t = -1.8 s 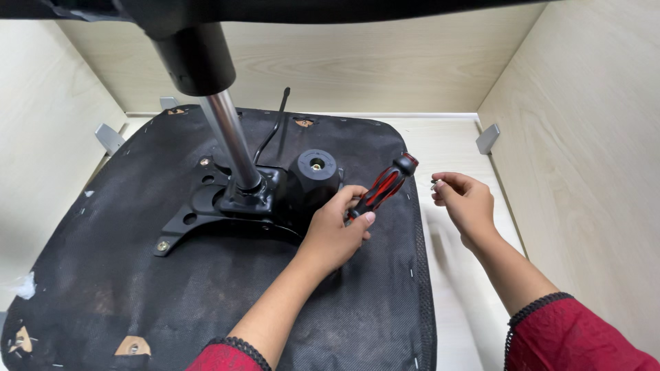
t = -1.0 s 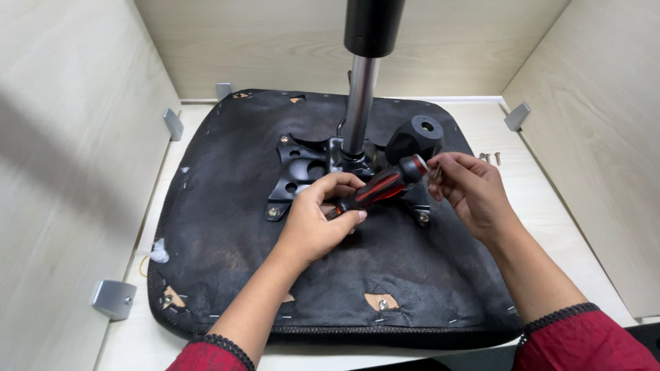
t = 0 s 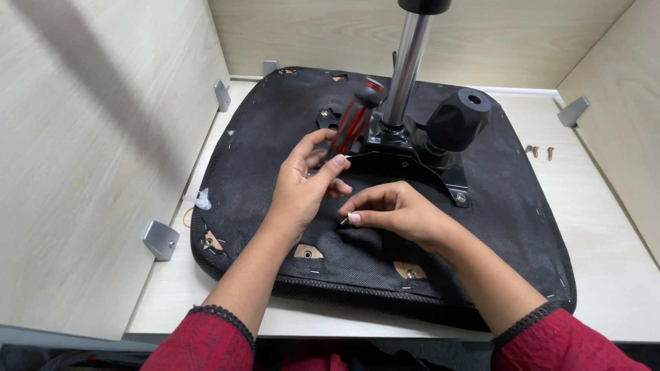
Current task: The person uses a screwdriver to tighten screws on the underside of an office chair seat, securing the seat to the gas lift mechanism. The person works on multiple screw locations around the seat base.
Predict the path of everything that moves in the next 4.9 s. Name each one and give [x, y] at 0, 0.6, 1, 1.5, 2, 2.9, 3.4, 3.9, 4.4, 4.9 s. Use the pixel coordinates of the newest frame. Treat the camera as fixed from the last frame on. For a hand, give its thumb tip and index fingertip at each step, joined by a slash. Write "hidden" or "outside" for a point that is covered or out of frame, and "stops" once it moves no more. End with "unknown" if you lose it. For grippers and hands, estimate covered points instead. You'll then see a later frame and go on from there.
red and black screwdriver: [340, 144] [320, 137] [332, 141] [342, 149] [341, 142] [363, 146] [392, 148] [389, 151] [384, 150] [379, 153]
small metal screw: [345, 220] [329, 244] [319, 248] [320, 245] [326, 246] [321, 245] [324, 246] [325, 247] [322, 240] [322, 246]
left hand: [342, 158]/[338, 135] [324, 152]/[316, 128] [332, 158]/[327, 135] [340, 166]/[337, 143] [336, 162]/[332, 140] [356, 173]/[352, 143] [315, 258]/[329, 233] [319, 254]/[328, 235] [320, 249]/[327, 230] [319, 257]/[323, 238]
right hand: [352, 220]/[342, 214] [335, 238]/[327, 233] [327, 248]/[320, 241] [328, 244]/[321, 238] [332, 250]/[317, 233] [381, 114]/[375, 100] [421, 97]/[416, 87] [409, 105]/[406, 87] [401, 106]/[400, 86] [394, 111]/[393, 87]

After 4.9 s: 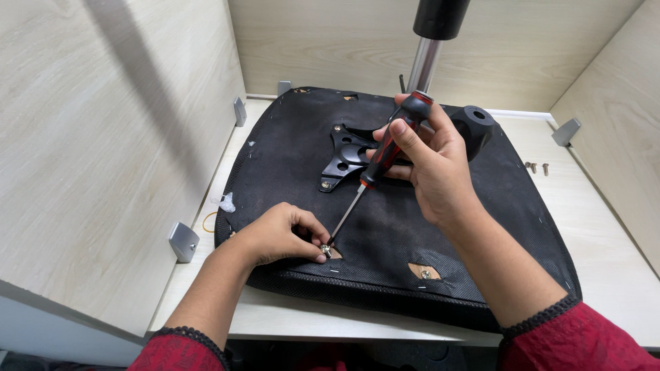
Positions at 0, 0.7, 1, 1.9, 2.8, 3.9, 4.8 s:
red and black screwdriver: [382, 161] [375, 162] [372, 162] [342, 178] [333, 182] [343, 182] [338, 177]
left hand: [322, 261]/[326, 243] [325, 260]/[329, 243] [325, 260]/[330, 242] [328, 259]/[322, 254] [328, 260]/[337, 245] [318, 254]/[337, 233] [326, 260]/[333, 246]
right hand: [395, 122]/[395, 101] [389, 127]/[388, 99] [382, 130]/[383, 94] [339, 169]/[332, 95] [331, 166]/[319, 108] [337, 151]/[335, 114] [331, 145]/[332, 110]

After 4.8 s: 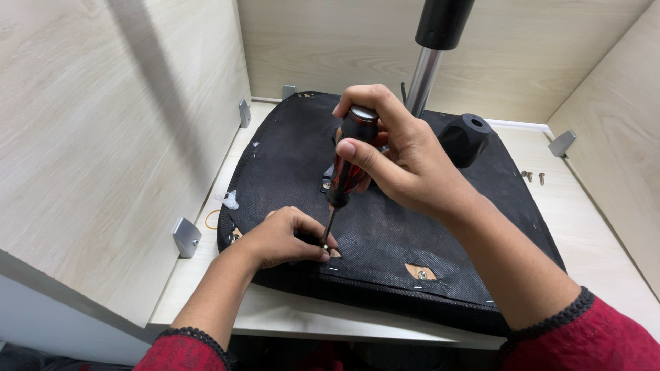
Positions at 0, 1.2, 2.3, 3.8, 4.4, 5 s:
red and black screwdriver: [343, 177] [338, 182] [322, 163] [328, 168] [326, 171] [337, 173]
left hand: [327, 261]/[334, 247] [303, 227]/[328, 210] [339, 204]/[334, 177] [343, 194]/[346, 166] [332, 196]/[342, 170] [313, 250]/[326, 214]
right hand: [338, 146]/[339, 113] [326, 160]/[324, 121] [308, 138]/[291, 95] [325, 138]/[307, 109] [326, 151]/[297, 111] [328, 139]/[321, 108]

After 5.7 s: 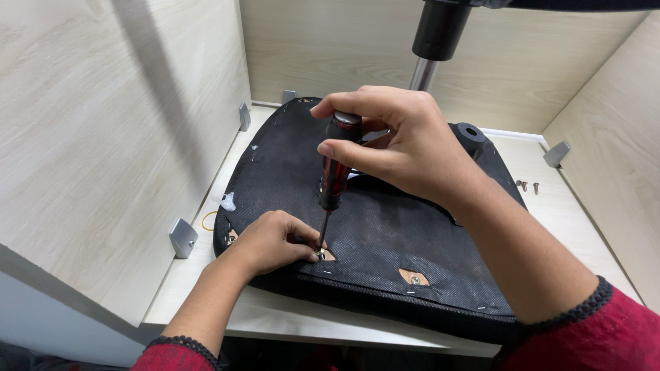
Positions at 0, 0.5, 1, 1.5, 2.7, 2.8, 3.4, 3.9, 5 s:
red and black screwdriver: [333, 180] [321, 184] [351, 162] [351, 163] [340, 181] [340, 180] [343, 178] [341, 182] [332, 190]
left hand: [314, 258]/[324, 243] [330, 262]/[333, 251] [323, 259]/[325, 246] [318, 257]/[323, 246] [324, 257]/[315, 230] [324, 257]/[315, 231] [322, 255]/[314, 234] [324, 256]/[317, 237] [322, 258]/[328, 238]
right hand: [325, 148]/[319, 114] [314, 159]/[290, 115] [355, 124]/[344, 81] [355, 128]/[344, 84] [339, 154]/[325, 115] [338, 154]/[324, 117] [344, 150]/[329, 110] [342, 153]/[327, 115] [320, 193]/[313, 137]

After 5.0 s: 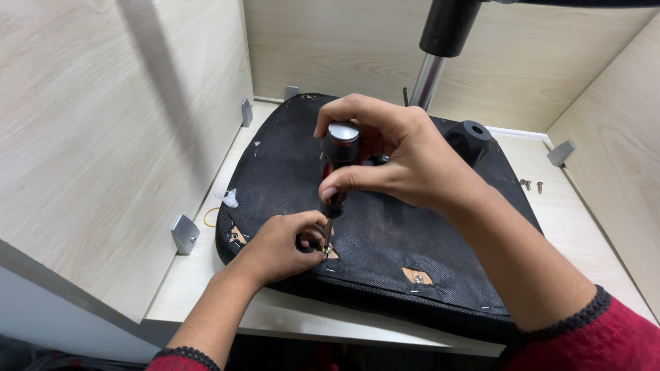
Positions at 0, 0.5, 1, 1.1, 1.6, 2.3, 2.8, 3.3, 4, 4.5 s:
red and black screwdriver: [336, 189] [339, 191] [338, 189] [339, 186] [343, 186] [343, 190] [344, 184] [339, 178] [353, 178] [346, 178]
left hand: [325, 257]/[331, 237] [323, 255]/[325, 249] [325, 258]/[328, 250] [322, 259]/[331, 246] [329, 254]/[332, 246] [318, 251]/[336, 240] [361, 210]/[353, 179] [363, 194]/[347, 166] [367, 185]/[353, 149] [350, 177]/[353, 141]
right hand: [324, 191]/[318, 134] [324, 179]/[319, 137] [336, 166]/[316, 131] [344, 165]/[317, 125] [342, 160]/[327, 126] [316, 181]/[348, 145] [324, 161]/[354, 143] [336, 158]/[328, 125] [355, 162]/[347, 121] [361, 156]/[337, 117]

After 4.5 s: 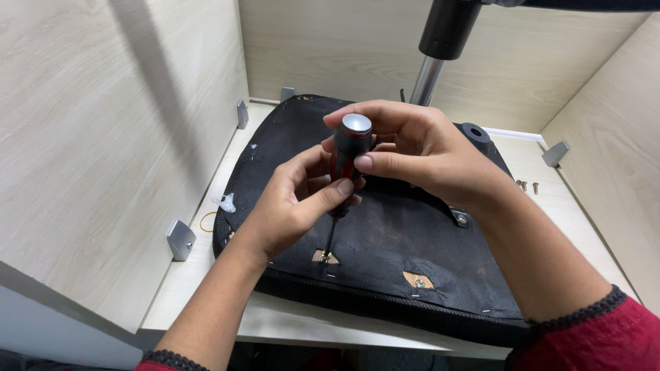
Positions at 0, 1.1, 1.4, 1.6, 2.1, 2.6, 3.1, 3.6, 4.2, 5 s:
left hand: [348, 182]/[350, 146] [364, 194]/[346, 171] [355, 194]/[354, 156] [358, 202]/[341, 172] [347, 189]/[350, 166] [350, 190]/[345, 151] [352, 194]/[348, 175] [353, 204]/[349, 181] [353, 208]/[348, 182] [348, 204]/[343, 187]
right hand: [359, 162]/[335, 122] [329, 179]/[334, 141] [349, 177]/[326, 142] [342, 188]/[344, 149] [349, 168]/[326, 135] [346, 173]/[330, 134] [332, 187]/[330, 146] [336, 189]/[327, 144] [338, 188]/[332, 156] [339, 205]/[343, 167]

